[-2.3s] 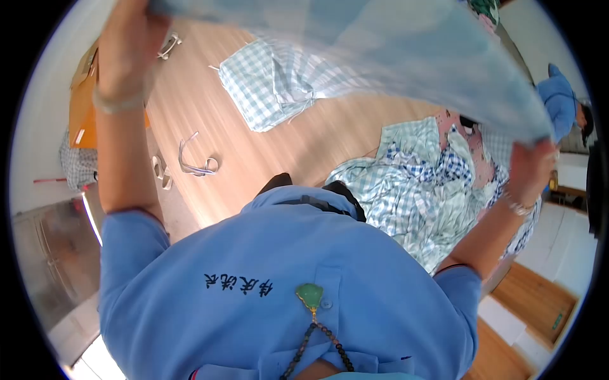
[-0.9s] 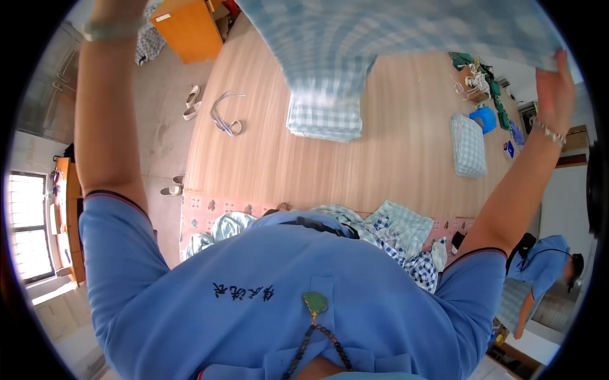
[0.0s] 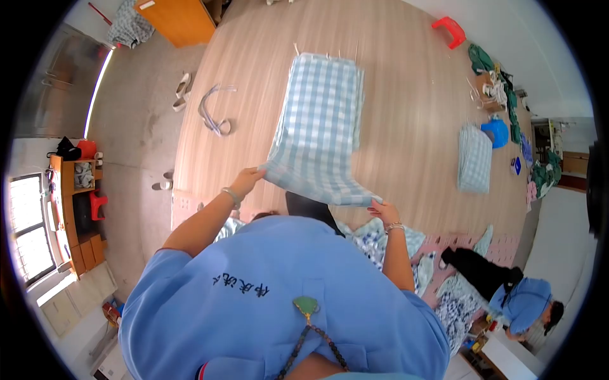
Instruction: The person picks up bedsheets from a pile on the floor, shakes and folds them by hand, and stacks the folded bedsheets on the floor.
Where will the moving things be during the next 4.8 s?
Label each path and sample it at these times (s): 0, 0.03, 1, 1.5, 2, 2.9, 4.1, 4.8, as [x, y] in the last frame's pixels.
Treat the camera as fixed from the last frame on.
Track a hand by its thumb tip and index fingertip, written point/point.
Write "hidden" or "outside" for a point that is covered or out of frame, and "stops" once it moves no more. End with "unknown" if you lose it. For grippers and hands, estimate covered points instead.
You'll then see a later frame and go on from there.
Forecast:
blue and white checked bedsheet: [317, 138] [318, 133] [336, 126] [321, 135] [339, 104] stops
pale green checked bedsheet: hidden hidden hidden hidden hidden [253, 316] [255, 315] [266, 360]
left hand: [265, 170]/[267, 172] [267, 156]/[269, 159] [246, 153]/[258, 153] [271, 125]/[272, 129] [298, 39]/[293, 40] [271, 286]/[273, 282] [289, 302]/[288, 296] [256, 346]/[250, 350]
right hand: [374, 200]/[372, 201] [381, 189]/[379, 192] [452, 190]/[445, 187] [388, 147]/[385, 150] [404, 66]/[403, 65] [211, 144]/[213, 142] [222, 309]/[224, 308] [247, 362]/[244, 358]

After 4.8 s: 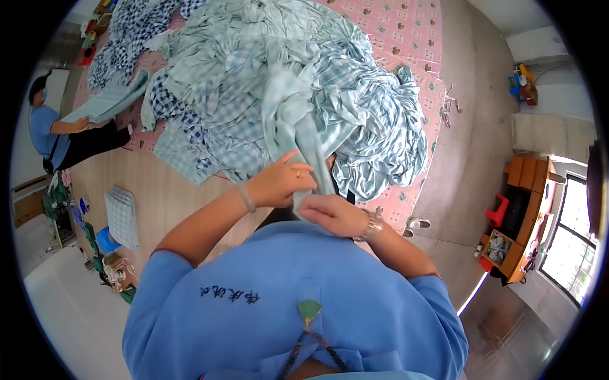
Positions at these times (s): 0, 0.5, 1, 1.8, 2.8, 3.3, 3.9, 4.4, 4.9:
pale green checked bedsheet: [295, 133] [303, 339] [316, 316] [284, 350] [263, 356] [279, 356] outside [284, 370] outside
left hand: [299, 193]/[312, 184] [292, 277]/[300, 274] [340, 345]/[342, 341] outside outside [292, 360]/[295, 358] [268, 311]/[272, 307] [280, 359]/[285, 360] [249, 296]/[251, 292]
right hand: [307, 213]/[312, 216] outside [347, 336]/[343, 332] [326, 324]/[325, 319] [365, 351]/[377, 347] outside unknown

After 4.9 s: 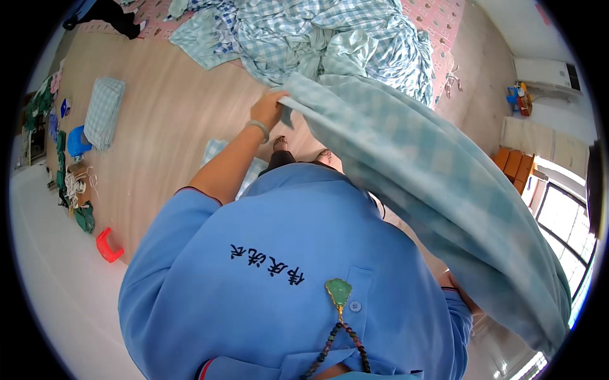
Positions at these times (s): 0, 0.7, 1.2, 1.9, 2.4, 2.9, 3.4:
pale green checked bedsheet: [419, 161] [386, 157] [362, 129] [360, 137] [357, 139] [370, 137] [376, 128]
left hand: [282, 101]/[287, 95] [219, 105]/[223, 101] [390, 112]/[389, 122] [378, 133]/[376, 128] [352, 118]/[357, 101] [343, 123]/[344, 116] [292, 72]/[299, 63]
right hand: [536, 260]/[547, 249] [538, 281]/[545, 274] [383, 134]/[383, 131] [377, 138]/[375, 137] [381, 128]/[382, 130] [415, 138]/[417, 137] [474, 153]/[475, 153]

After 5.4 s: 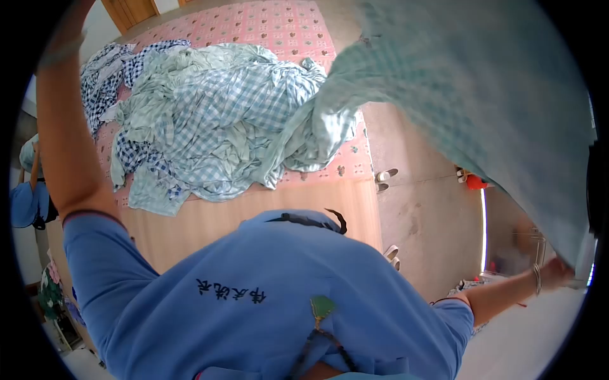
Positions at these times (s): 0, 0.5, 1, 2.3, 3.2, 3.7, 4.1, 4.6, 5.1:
pale green checked bedsheet: [447, 85] [169, 162] [187, 126] [169, 106] [154, 33] [151, 56] [183, 91] [204, 79] [201, 87]
right hand: [570, 255]/[572, 243] [182, 152]/[183, 149] [248, 129]/[246, 128] [266, 161]/[265, 157] outside [320, 78]/[321, 77] [277, 115]/[280, 116] [254, 71]/[251, 66] [246, 73]/[246, 74]

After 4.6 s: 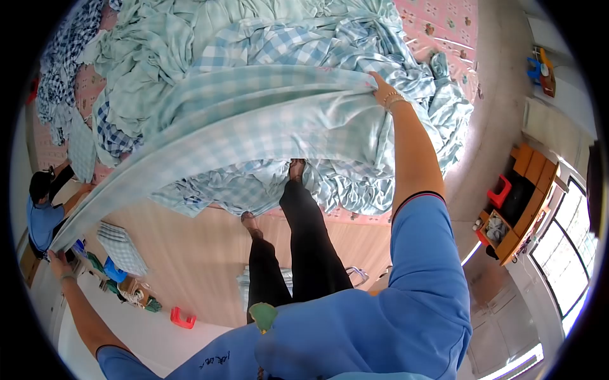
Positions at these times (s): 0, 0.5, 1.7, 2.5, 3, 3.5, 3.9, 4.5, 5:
pale green checked bedsheet: [257, 119] [250, 124] [148, 269] [169, 332] [175, 316] [173, 349] [192, 304] [196, 316] [193, 362]
left hand: [48, 250]/[53, 249] [185, 209]/[188, 201] outside/[146, 374] outside outside outside outside outside outside
right hand: [373, 91]/[371, 72] [367, 145]/[365, 143] outside outside outside outside [149, 362]/[149, 361] [161, 373]/[162, 369] outside

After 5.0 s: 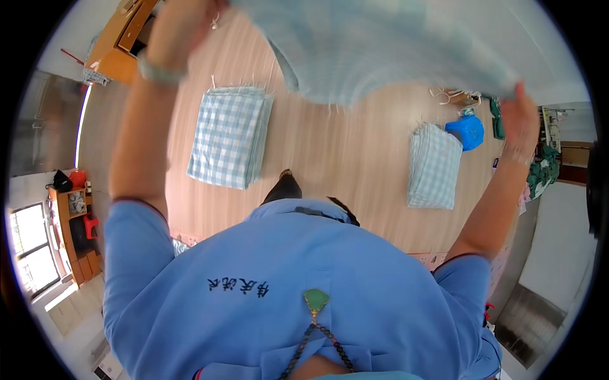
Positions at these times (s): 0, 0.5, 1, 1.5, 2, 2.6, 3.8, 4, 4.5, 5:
pale green checked bedsheet: [362, 47] [326, 124] [323, 121] [309, 118] [309, 118] [309, 118] hidden hidden hidden hidden
blue and white checked bedsheet: hidden hidden hidden hidden [248, 293] [248, 293] [242, 313] [228, 330] [246, 319] [209, 300]
left hand: outside [280, 147]/[281, 149] [292, 84]/[289, 85] [277, 166]/[277, 169] [293, 249]/[295, 247] [308, 316]/[309, 312] [269, 322]/[268, 322] [246, 348]/[241, 349] [234, 346]/[230, 340] [177, 335]/[171, 334]
right hand: [517, 86]/[507, 78] [374, 167]/[375, 170] [373, 102]/[373, 105] [356, 128]/[356, 130] [293, 101]/[295, 102] [239, 305]/[240, 300] [220, 331]/[223, 332] [231, 349]/[232, 347] [215, 334]/[221, 328] [167, 320]/[166, 317]

